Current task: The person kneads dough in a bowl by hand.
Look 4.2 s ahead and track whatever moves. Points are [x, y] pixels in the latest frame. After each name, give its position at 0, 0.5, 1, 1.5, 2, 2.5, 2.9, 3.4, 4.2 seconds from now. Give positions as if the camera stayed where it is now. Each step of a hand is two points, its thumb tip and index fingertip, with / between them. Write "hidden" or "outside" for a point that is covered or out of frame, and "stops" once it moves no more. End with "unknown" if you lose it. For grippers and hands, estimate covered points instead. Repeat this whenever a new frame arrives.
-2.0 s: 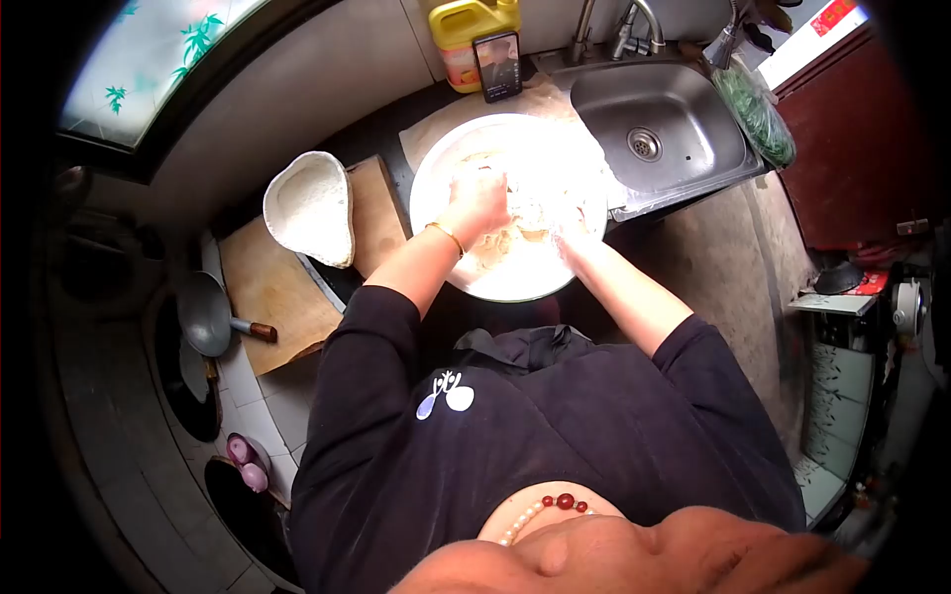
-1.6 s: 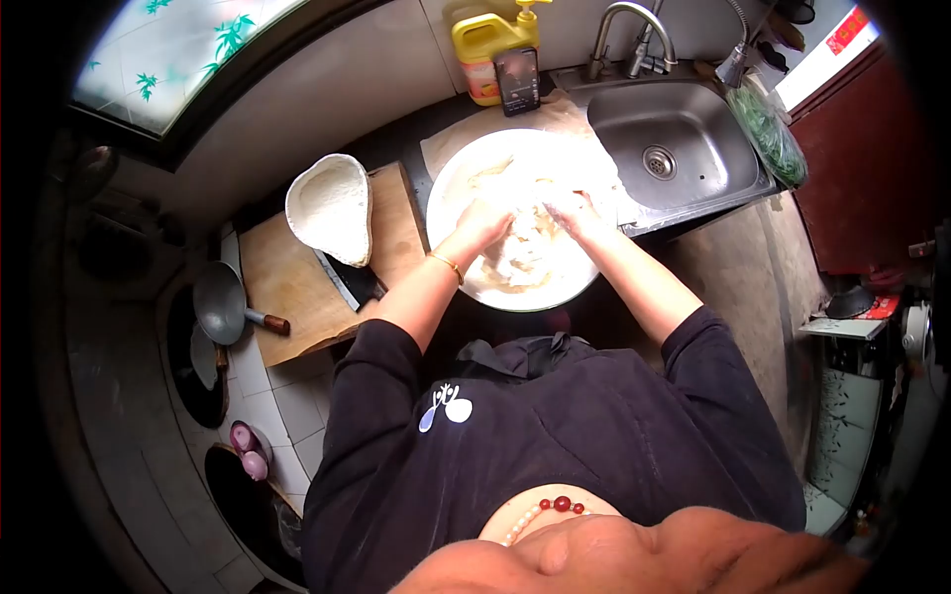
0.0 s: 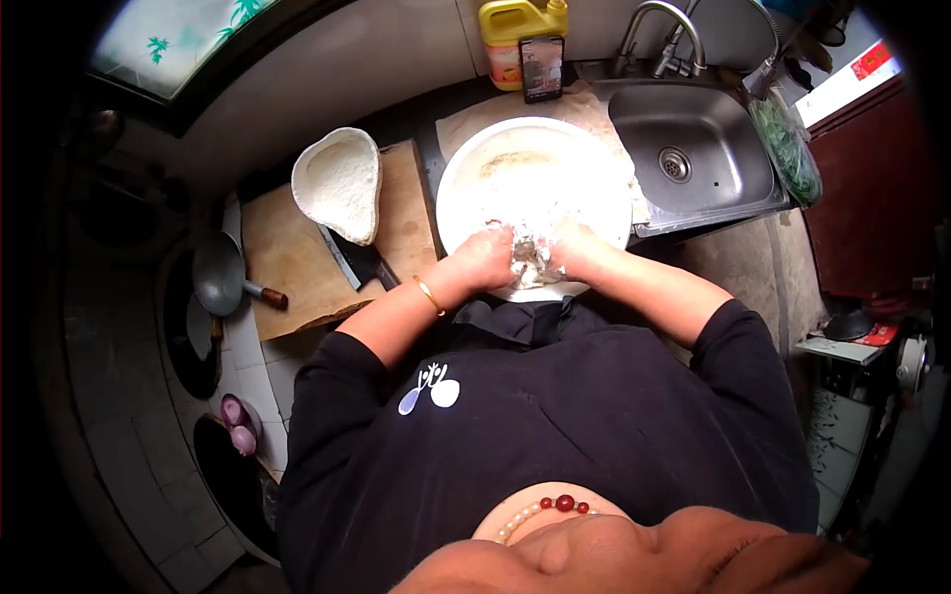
white dough: [532, 235] [531, 218] [542, 230] [537, 234] [535, 222] [533, 218] [537, 230] [536, 210] [542, 236]
left hand: [516, 265]/[517, 245] [512, 200]/[505, 181] [525, 252]/[519, 203] [519, 245]/[511, 221] [533, 192]/[514, 175] [512, 229]/[509, 207] [517, 257]/[518, 241] [529, 183]/[519, 173] [523, 244]/[522, 235]
right hand: [537, 256]/[535, 241] [530, 201]/[535, 198] [521, 185]/[528, 170] [547, 256]/[546, 246] [536, 198]/[536, 175] [544, 230]/[532, 209] [543, 253]/[538, 235] [534, 189]/[533, 175] [543, 255]/[540, 244]

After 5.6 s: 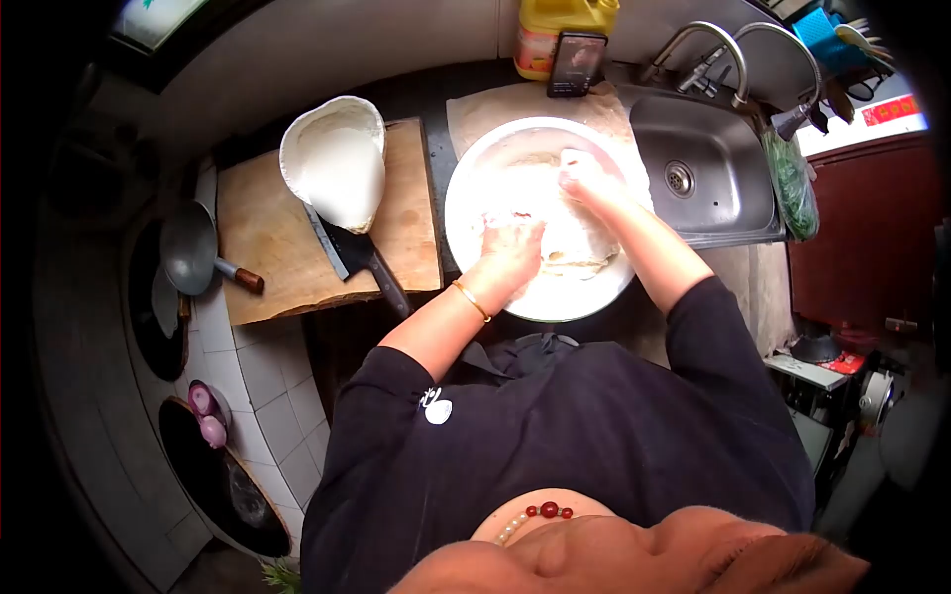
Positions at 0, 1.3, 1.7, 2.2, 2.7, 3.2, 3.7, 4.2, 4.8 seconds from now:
white dough: [556, 235] [568, 240] [561, 248] [579, 276] stops
left hand: [531, 242]/[535, 231] [533, 251]/[537, 234] [537, 238]/[540, 219] [568, 179]/[560, 181] [558, 175]/[564, 177] [523, 161]/[542, 163] [545, 155]/[551, 159] [556, 174]/[570, 175] [536, 153]/[563, 161]
right hand: [559, 182]/[558, 179] [537, 164]/[531, 165] [515, 192]/[517, 189] [511, 196]/[513, 189] [539, 195]/[532, 194] [538, 215]/[528, 193] [539, 165]/[530, 162] [573, 135]/[517, 137] [553, 148]/[522, 153]

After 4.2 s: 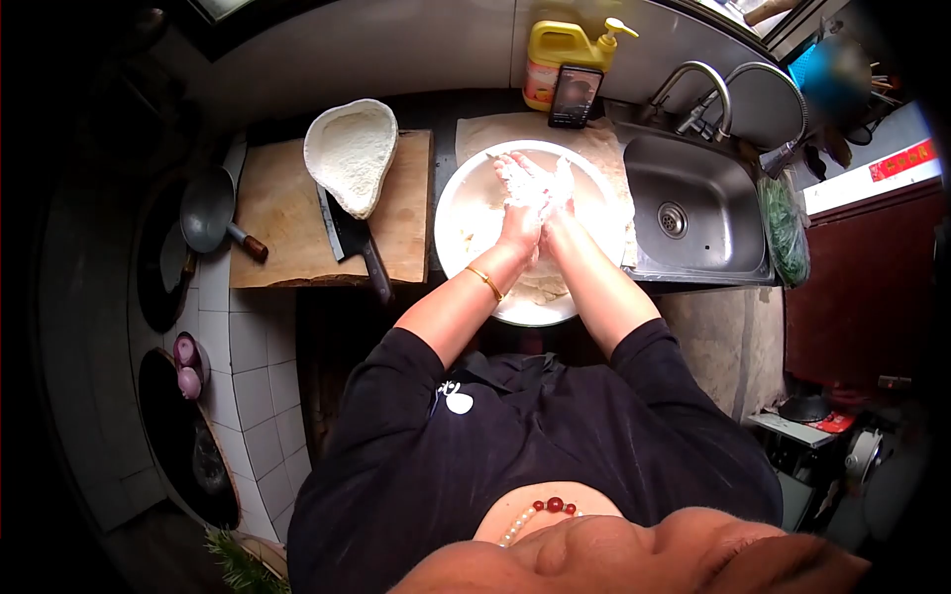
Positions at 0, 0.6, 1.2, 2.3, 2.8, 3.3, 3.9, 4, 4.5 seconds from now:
left hand: [539, 189]/[554, 192] [526, 170]/[549, 179] [532, 172]/[542, 178] [561, 190]/[564, 196] [563, 225]/[565, 219] [560, 219]/[563, 211] [537, 193]/[528, 187] [544, 190]/[535, 188] [524, 151]/[542, 148]
right hand: [560, 156]/[511, 155] [539, 165]/[513, 169] [545, 166]/[525, 164] [553, 174]/[538, 179] [551, 173]/[539, 180] [563, 165]/[521, 161] [539, 186]/[524, 179] [539, 188]/[525, 183] [543, 165]/[527, 159]

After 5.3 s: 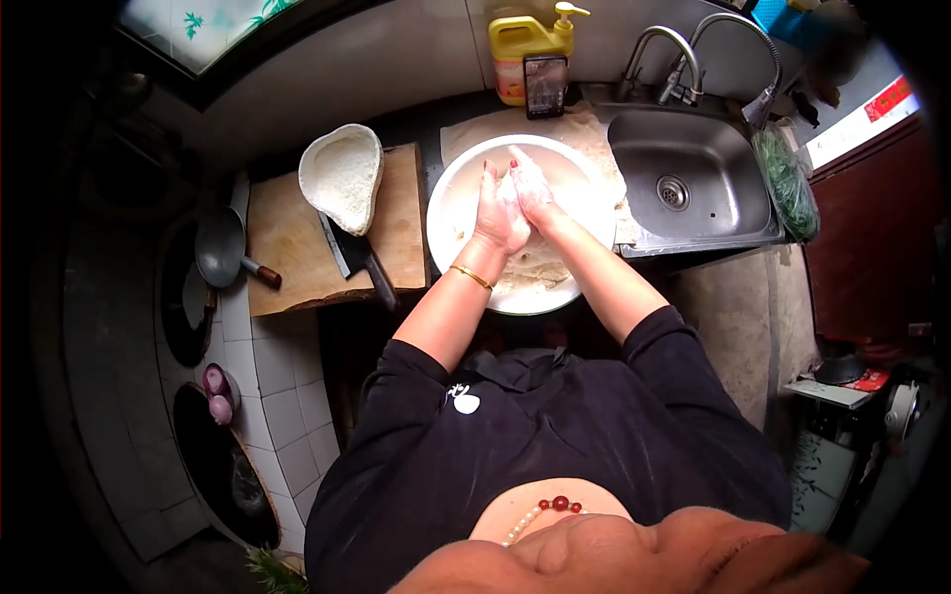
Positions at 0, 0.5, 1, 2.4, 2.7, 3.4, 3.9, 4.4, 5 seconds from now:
left hand: [485, 161]/[534, 158] [480, 148]/[499, 149] [527, 180]/[532, 178] [524, 180]/[523, 191] [508, 163]/[500, 178] [555, 219]/[547, 220] [537, 182]/[532, 192] [544, 223]/[541, 223] [553, 193]/[550, 202]
right hand: [511, 166]/[517, 146] [490, 194]/[487, 163] [519, 176]/[524, 183] [518, 193]/[532, 163] [500, 213]/[512, 171] [499, 238]/[497, 214] [493, 222]/[489, 215] [506, 234]/[507, 225] [501, 239]/[495, 222]

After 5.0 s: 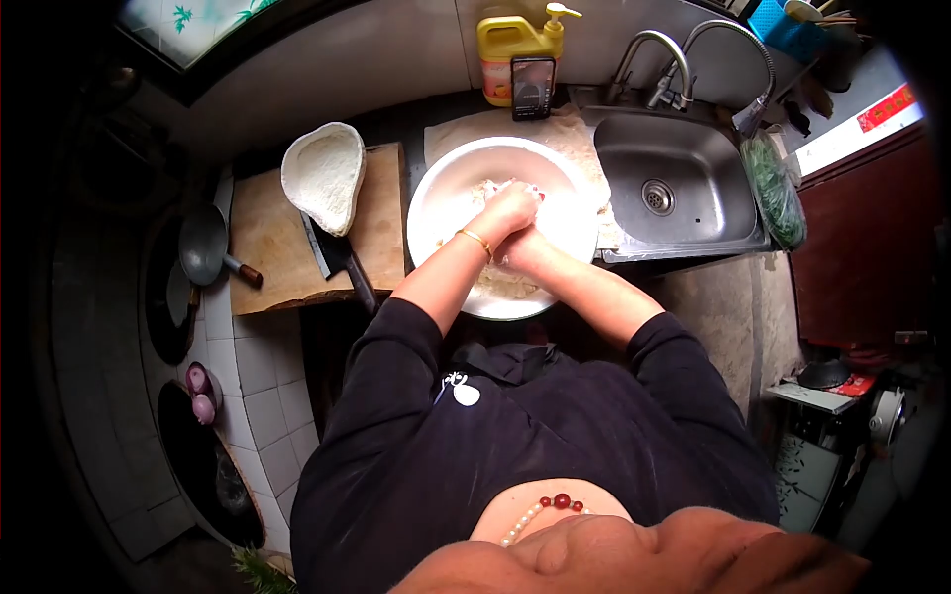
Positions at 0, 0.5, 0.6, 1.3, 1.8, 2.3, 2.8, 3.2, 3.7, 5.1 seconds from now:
left hand: [536, 197]/[533, 206] [531, 228]/[525, 223] [530, 216]/[522, 213] [543, 227]/[532, 224] [480, 171]/[475, 164] [483, 169]/[500, 174] [480, 176]/[504, 174] [474, 170]/[489, 172] [463, 160]/[501, 157] [506, 195]/[524, 192]
right hand: [482, 243]/[477, 225] [479, 243]/[471, 225] [476, 242]/[468, 225] [486, 245]/[474, 231] [541, 149]/[506, 153] [517, 151]/[493, 149] [482, 180]/[497, 153] [482, 183]/[489, 167] [495, 169]/[501, 158] [497, 165]/[481, 156]

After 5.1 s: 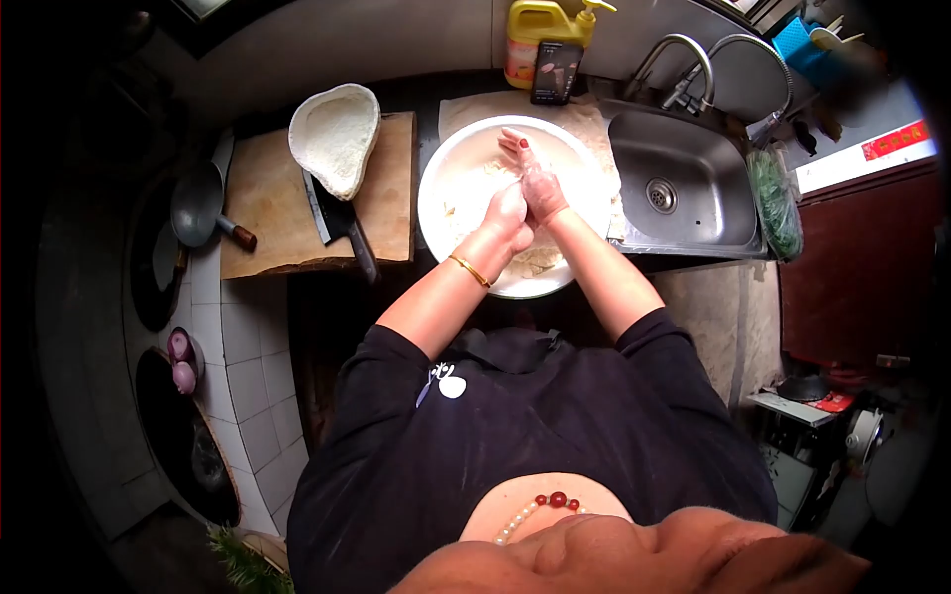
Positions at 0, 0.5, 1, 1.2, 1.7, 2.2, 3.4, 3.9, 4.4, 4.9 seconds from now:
left hand: [524, 174]/[541, 173] [524, 189]/[516, 192] [528, 237]/[512, 212] [529, 242]/[510, 211] [526, 248]/[507, 212] [521, 252]/[507, 214] [519, 257]/[507, 222] stops
right hand: [520, 142]/[503, 132] [542, 213]/[533, 207] [481, 197]/[469, 194] [499, 204]/[488, 200] [540, 196]/[523, 194] [549, 208]/[538, 201] [533, 208]/[532, 215] [525, 198]/[515, 189] [513, 195]/[505, 190] [507, 191]/[502, 182]

